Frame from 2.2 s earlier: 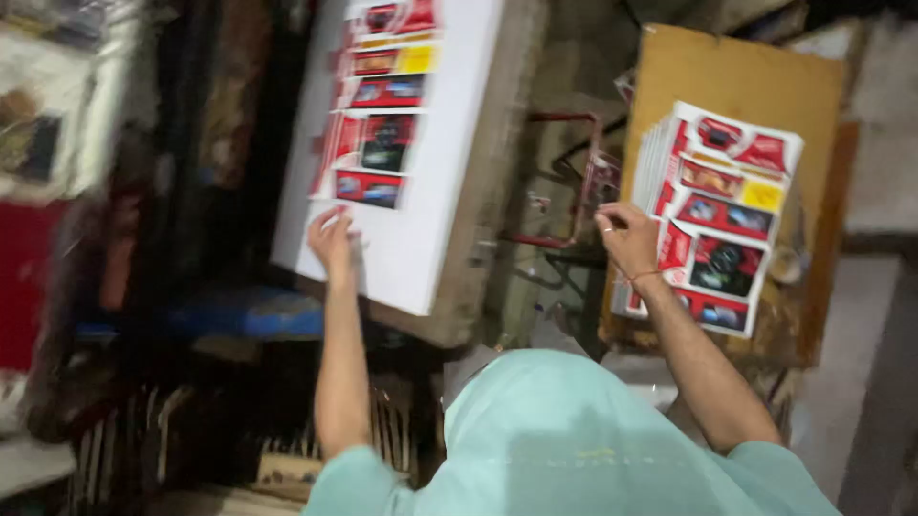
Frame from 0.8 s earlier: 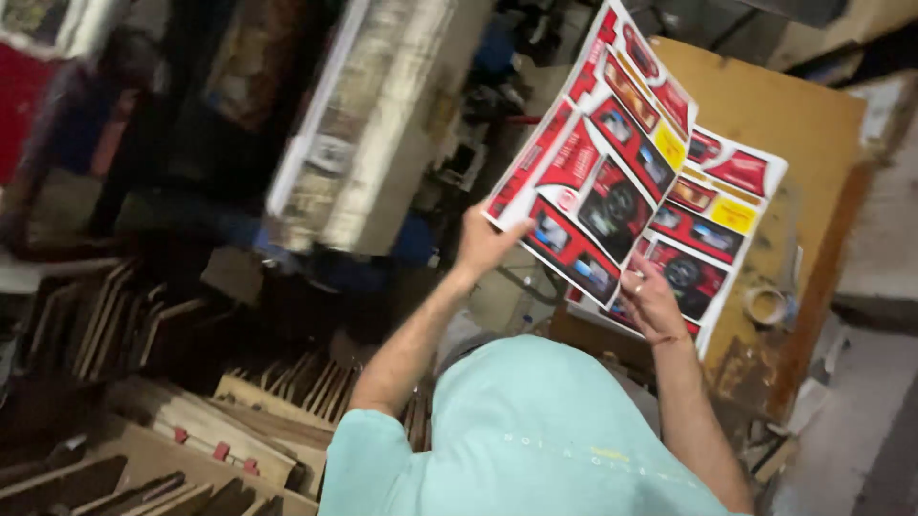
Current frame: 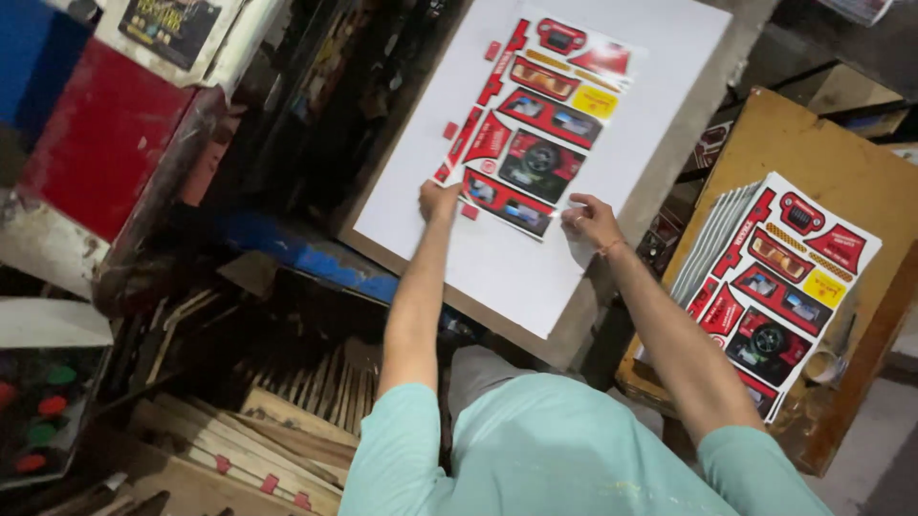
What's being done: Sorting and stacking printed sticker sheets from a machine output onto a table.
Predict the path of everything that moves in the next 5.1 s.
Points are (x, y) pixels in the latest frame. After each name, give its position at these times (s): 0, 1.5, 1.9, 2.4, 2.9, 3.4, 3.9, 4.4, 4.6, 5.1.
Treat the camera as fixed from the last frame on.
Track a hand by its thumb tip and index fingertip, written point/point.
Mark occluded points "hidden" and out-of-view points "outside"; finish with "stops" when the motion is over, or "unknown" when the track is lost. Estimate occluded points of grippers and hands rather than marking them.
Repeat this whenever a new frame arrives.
red car sticker sheet: (545, 126) hidden (510, 101) (510, 101) hidden hidden hidden hidden hidden hidden
red car sticker sheet: (782, 294) (843, 316) (666, 164) (559, 123) (541, 100) (541, 100) (541, 100) (541, 100) (541, 100) hidden
red car sticker sheet: hidden (779, 291) (779, 291) (779, 291) (779, 291) (771, 300) (792, 284) (626, 127) (563, 129) (528, 89)
left hand: (462, 185)/(448, 180) (779, 373)/(777, 349) (529, 230)/(523, 223) (475, 182)/(457, 180) (475, 274)/(463, 253) (688, 386)/(690, 365) (786, 371)/(777, 358) (511, 216)/(503, 205) (479, 187)/(467, 185) (429, 180)/(414, 177)
right hand: (575, 214)/(575, 196) (756, 382)/(747, 356) (656, 273)/(657, 245) (577, 212)/(579, 196) (699, 325)/(710, 335) (710, 355)/(713, 355) (770, 389)/(761, 365) (629, 250)/(637, 230) (580, 211)/(590, 198) (637, 219)/(641, 204)

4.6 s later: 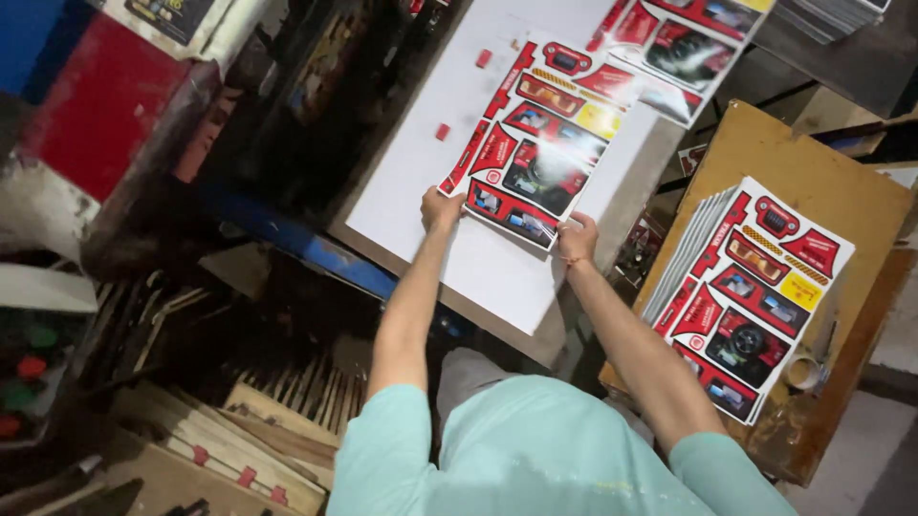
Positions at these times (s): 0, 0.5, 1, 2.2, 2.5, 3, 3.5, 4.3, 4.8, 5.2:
red car sticker sheet: (542, 143) (506, 102) (506, 102) (506, 102) (506, 102) hidden hidden hidden hidden hidden
red car sticker sheet: (760, 298) (760, 298) (749, 316) (625, 146) (529, 133) (499, 106) stops
red car sticker sheet: hidden hidden hidden (763, 299) (763, 299) (763, 299) (766, 307) (736, 259) (566, 118) (532, 129)
left hand: (464, 195)/(453, 193) (418, 187)/(405, 184) (577, 281)/(574, 270) (524, 228)/(519, 214) (456, 183)/(444, 182) (420, 184)/(406, 177) (635, 314)/(633, 300) (754, 347)/(747, 325) (474, 191)/(468, 189) (452, 179)/(442, 175)
right hand: (559, 223)/(569, 211) (608, 229)/(612, 215) (667, 344)/(677, 351) (647, 273)/(652, 249) (553, 215)/(562, 200) (637, 243)/(640, 235) (682, 338)/(690, 343) (737, 367)/(728, 343) (584, 226)/(591, 210) (557, 212)/(558, 195)

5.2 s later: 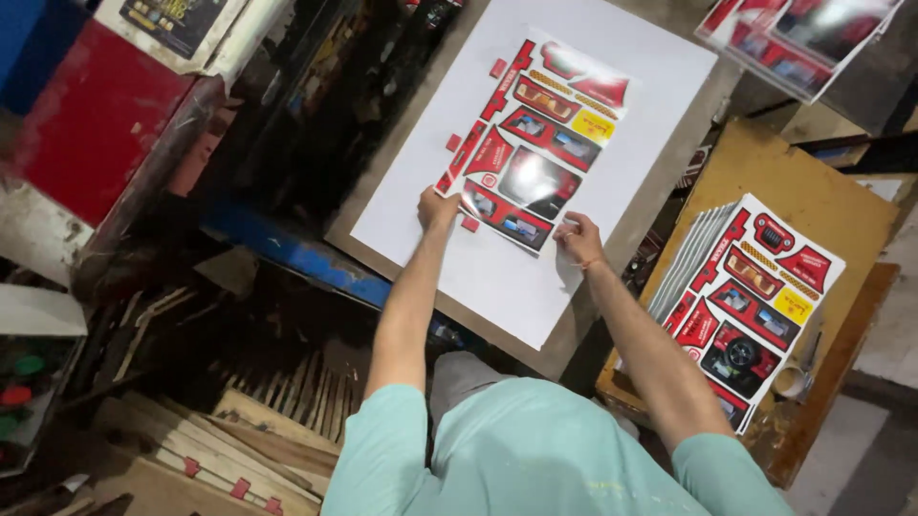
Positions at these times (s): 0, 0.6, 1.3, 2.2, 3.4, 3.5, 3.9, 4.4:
red car sticker sheet: (538, 143) hidden hidden (693, 14) hidden hidden hidden hidden
red car sticker sheet: (757, 308) (757, 308) (739, 316) (555, 130) hidden hidden hidden (519, 135)
red car sticker sheet: hidden hidden hidden (777, 297) (791, 314) (792, 312) (788, 314) (725, 225)
left hand: (458, 196)/(447, 192) (566, 296)/(564, 285) (737, 394)/(733, 374) (479, 190)/(466, 185) unknown
right hand: (563, 230)/(564, 213) (660, 361)/(679, 370) (752, 415)/(761, 406) (572, 218)/(582, 205) (695, 350)/(697, 351) (699, 348)/(698, 348) (723, 355)/(715, 347) (695, 329)/(697, 301)

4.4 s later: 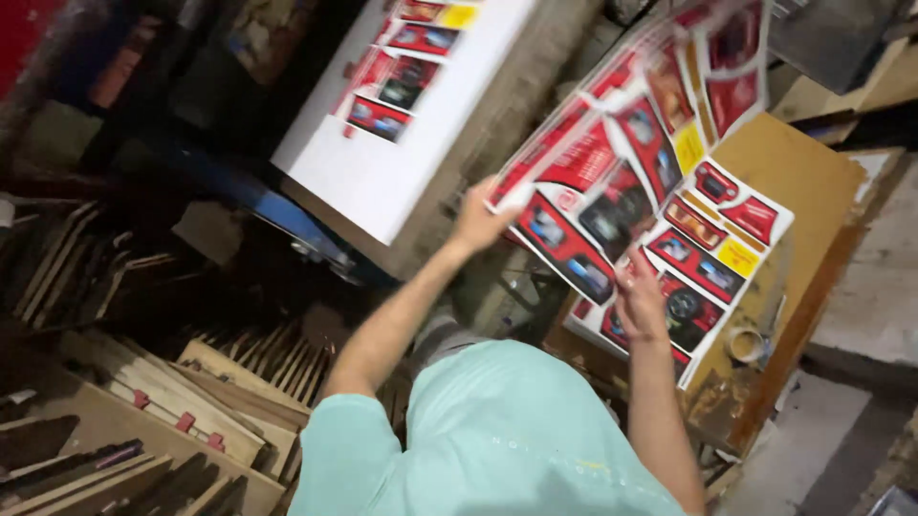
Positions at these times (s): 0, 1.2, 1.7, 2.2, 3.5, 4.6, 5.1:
red car sticker sheet: (700, 265) (700, 265) (740, 299) (717, 235) (391, 11) hidden hidden
red car sticker sheet: hidden hidden hidden (708, 275) (708, 275) (692, 239) (513, 90)
left hand: (520, 209)/(519, 188) (436, 225)/(435, 212) (636, 369)/(638, 347) (634, 286)/(635, 266) (375, 181)/(367, 167) (654, 308)/(662, 282) (423, 159)/(417, 155)
right hand: (614, 271)/(620, 246) (603, 316)/(627, 324) (642, 333)/(642, 323) (661, 331)/(660, 306) (607, 282)/(620, 285) (673, 344)/(669, 323) (527, 191)/(538, 177)

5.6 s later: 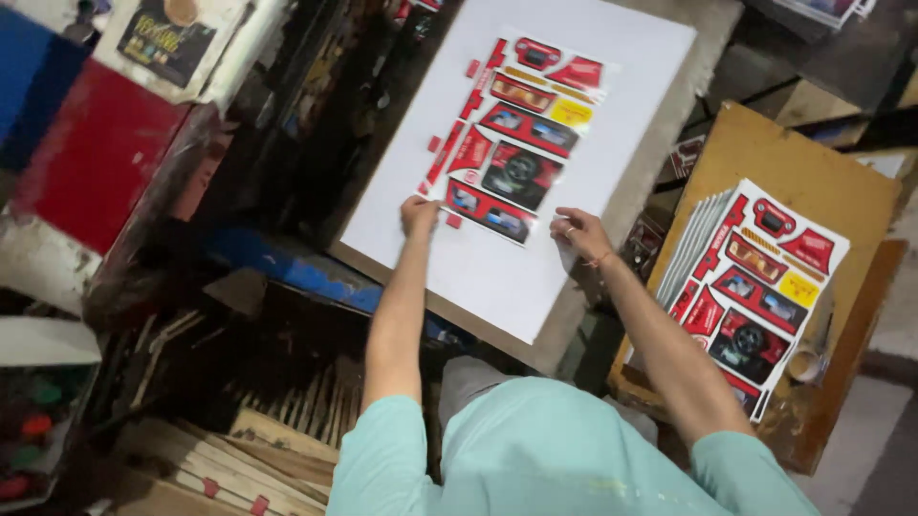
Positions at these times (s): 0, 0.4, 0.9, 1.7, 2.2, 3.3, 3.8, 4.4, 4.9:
red car sticker sheet: (519, 136) (469, 99) hidden hidden hidden hidden hidden hidden hidden
red car sticker sheet: (760, 294) (760, 294) (739, 310) (740, 308) (752, 304) (753, 324) (777, 351) (573, 147) (526, 128)
left hand: (439, 203)/(431, 203) (457, 270)/(447, 255) (629, 344)/(625, 332) (658, 377)/(635, 349) (625, 386)/(620, 366) (616, 346)/(607, 336) (697, 362)/(693, 348) (476, 221)/(467, 216) (443, 187)/(434, 186)
right hand: (563, 225)/(560, 211) (658, 338)/(674, 343) (634, 348)/(659, 347) (641, 347)/(659, 351) (638, 342)/(661, 344) (691, 408)/(714, 389) (715, 395)/(729, 379) (587, 244)/(592, 220) (567, 214)/(563, 195)

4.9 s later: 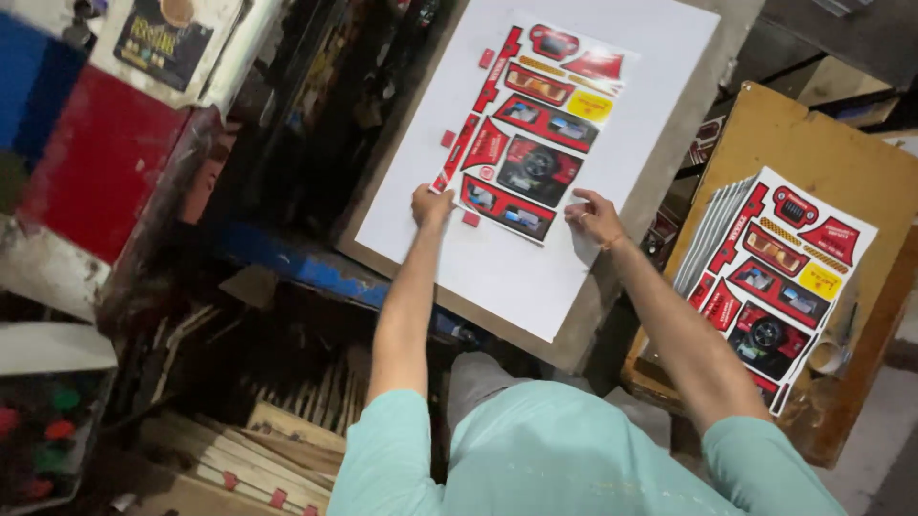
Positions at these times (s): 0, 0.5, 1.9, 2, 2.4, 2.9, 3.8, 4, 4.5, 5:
red car sticker sheet: (534, 132) (525, 163) (525, 163) (525, 163) hidden hidden hidden hidden hidden hidden
red car sticker sheet: (777, 287) (777, 287) (663, 170) (580, 147) (528, 138) (455, 100) hidden hidden hidden hidden
red car sticker sheet: hidden hidden (769, 283) (769, 283) (769, 283) (769, 283) (777, 314) (815, 295) (570, 141) (505, 120)
left hand: (449, 191)/(440, 190) outside (551, 258)/(545, 244) (500, 235)/(492, 227) (459, 196)/(442, 195) (440, 256)/(426, 240) (783, 368)/(781, 341) (808, 367)/(813, 333) (484, 219)/(474, 215) (427, 195)/(417, 194)
right hand: (578, 212)/(573, 191) (674, 324)/(700, 331) (665, 286)/(665, 258) (609, 253)/(613, 230) (562, 219)/(568, 197) (679, 303)/(699, 306) (779, 383)/(784, 367) (788, 381)/(777, 353) (595, 239)/(605, 219) (562, 213)/(557, 193)

